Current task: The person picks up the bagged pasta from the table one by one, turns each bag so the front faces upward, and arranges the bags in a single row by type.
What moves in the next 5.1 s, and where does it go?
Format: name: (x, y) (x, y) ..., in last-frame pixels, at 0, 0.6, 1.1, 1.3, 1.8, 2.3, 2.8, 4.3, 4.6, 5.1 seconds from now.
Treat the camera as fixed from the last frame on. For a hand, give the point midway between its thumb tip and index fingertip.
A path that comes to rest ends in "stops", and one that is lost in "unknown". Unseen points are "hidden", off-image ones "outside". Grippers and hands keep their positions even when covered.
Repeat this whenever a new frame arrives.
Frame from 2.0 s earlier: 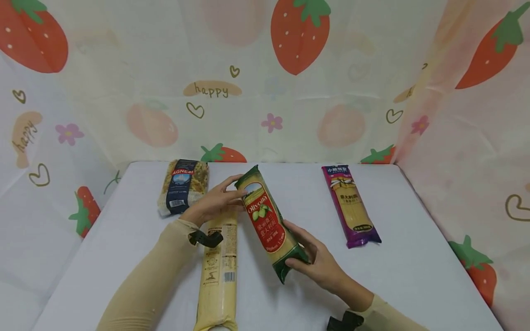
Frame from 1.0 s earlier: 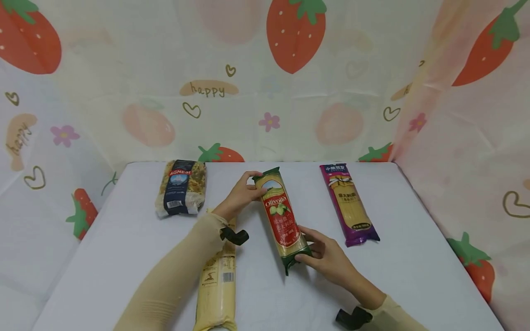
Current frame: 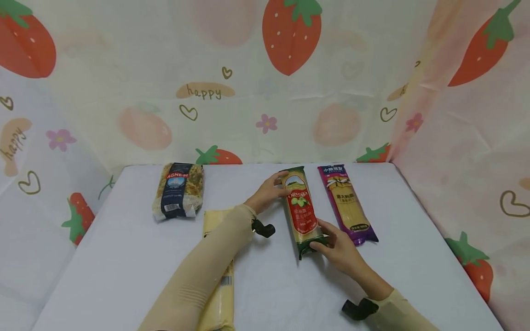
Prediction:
green and red Olivoila spaghetti bag: (302, 211) (309, 207) (312, 206) stops
left hand: (286, 181) (292, 180) (293, 183) (294, 183) (295, 182) (288, 183) (264, 187) (222, 214) stops
right hand: (307, 226) (314, 222) (317, 221) (317, 221) (319, 218) (313, 216) (282, 229) (220, 286) (214, 290) (217, 285)

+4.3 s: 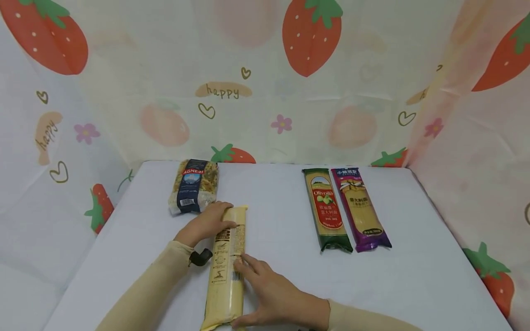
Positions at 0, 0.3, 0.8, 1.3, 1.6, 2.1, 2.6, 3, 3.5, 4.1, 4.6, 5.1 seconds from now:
yellow spaghetti bag: (227, 266) (227, 265) (229, 264) (244, 263) (251, 255) (259, 247) (261, 239) (263, 236) (265, 232) (270, 229) (273, 226) (280, 220)
left hand: (234, 211) (235, 212) (236, 211) (240, 206) (244, 197) (241, 188) (243, 190) (246, 187) (243, 186) (244, 189) (247, 185) (261, 179)
right hand: (232, 281) (226, 284) (228, 280) (244, 276) (253, 268) (262, 259) (265, 250) (267, 244) (270, 236) (280, 235) (284, 235) (286, 233)

